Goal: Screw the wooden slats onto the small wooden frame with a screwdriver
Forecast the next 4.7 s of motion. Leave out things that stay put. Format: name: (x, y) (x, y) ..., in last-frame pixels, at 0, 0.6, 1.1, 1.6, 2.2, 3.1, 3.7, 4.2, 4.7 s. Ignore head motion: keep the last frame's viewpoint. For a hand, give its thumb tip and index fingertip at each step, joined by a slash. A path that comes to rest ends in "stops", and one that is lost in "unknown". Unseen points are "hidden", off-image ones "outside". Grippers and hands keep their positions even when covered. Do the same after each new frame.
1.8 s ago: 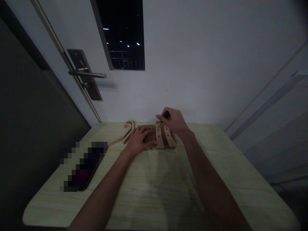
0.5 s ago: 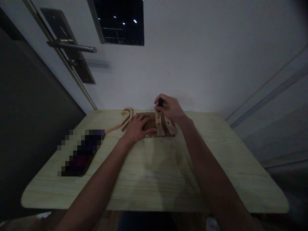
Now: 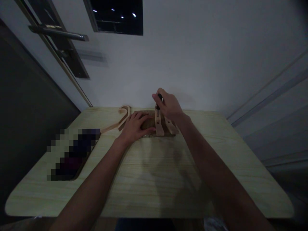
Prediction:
black-handled screwdriver: (159, 100) (161, 100) (162, 98) (161, 103) (164, 102) (169, 103) (172, 99) (173, 102) (172, 101)
left hand: (156, 130)/(154, 118) (156, 130)/(153, 119) (156, 130)/(153, 119) (155, 130)/(153, 116) (154, 128)/(153, 116) (158, 130)/(154, 126) (165, 133)/(170, 125) (167, 132)/(171, 127) (167, 132)/(171, 127)
right hand: (152, 96)/(154, 100) (151, 96)/(155, 100) (155, 97)/(158, 102) (153, 108)/(159, 105) (155, 106)/(159, 101) (166, 109)/(168, 106) (170, 89)/(170, 96) (169, 97)/(172, 101) (172, 101)/(168, 95)

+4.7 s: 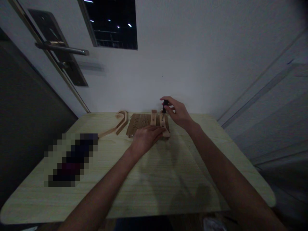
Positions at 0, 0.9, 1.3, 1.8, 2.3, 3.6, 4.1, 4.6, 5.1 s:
black-handled screwdriver: (165, 107) (165, 107) (165, 106) (165, 108) (161, 105) (167, 106) (163, 107) (168, 111) (167, 113)
right hand: (165, 106)/(161, 101) (158, 106)/(159, 104) (164, 105)/(159, 102) (162, 110)/(158, 102) (156, 108)/(158, 104) (166, 106)/(164, 96) (161, 108)/(159, 99) (165, 113)/(169, 103) (164, 115)/(168, 105)

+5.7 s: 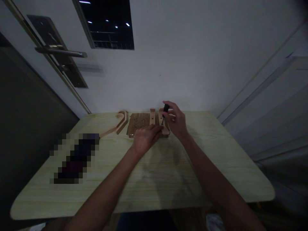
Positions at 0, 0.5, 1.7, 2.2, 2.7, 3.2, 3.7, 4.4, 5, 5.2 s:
right hand: (164, 113)/(164, 103) (171, 110)/(168, 100) (168, 111)/(162, 102) (162, 113)/(160, 105) (162, 114)/(163, 105) (166, 114)/(163, 102) (165, 113)/(162, 102) (165, 112)/(160, 102) (164, 113)/(158, 104) (160, 114)/(160, 103)

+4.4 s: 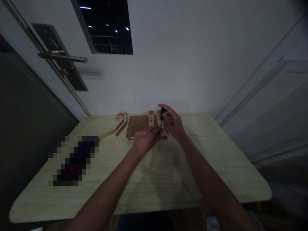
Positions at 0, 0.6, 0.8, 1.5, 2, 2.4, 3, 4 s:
left hand: (160, 134)/(161, 130) (160, 134)/(161, 130) (160, 134)/(161, 130) (160, 135)/(161, 130) (160, 136)/(162, 129) (159, 136)/(160, 131) (153, 133)/(155, 130) (155, 134)/(156, 131)
right hand: (164, 114)/(159, 105) (162, 115)/(157, 106) (158, 117)/(159, 106) (166, 115)/(163, 103) (164, 116)/(163, 102) (162, 116)/(162, 105) (161, 117)/(164, 106) (164, 117)/(166, 105)

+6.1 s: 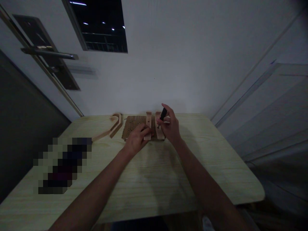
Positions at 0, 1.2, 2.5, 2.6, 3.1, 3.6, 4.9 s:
right hand: (156, 119)/(162, 105) (156, 120)/(158, 106) (159, 119)/(162, 105) (158, 119)/(161, 105) (163, 118)/(162, 106) (157, 120)/(161, 105) (161, 117)/(163, 105)

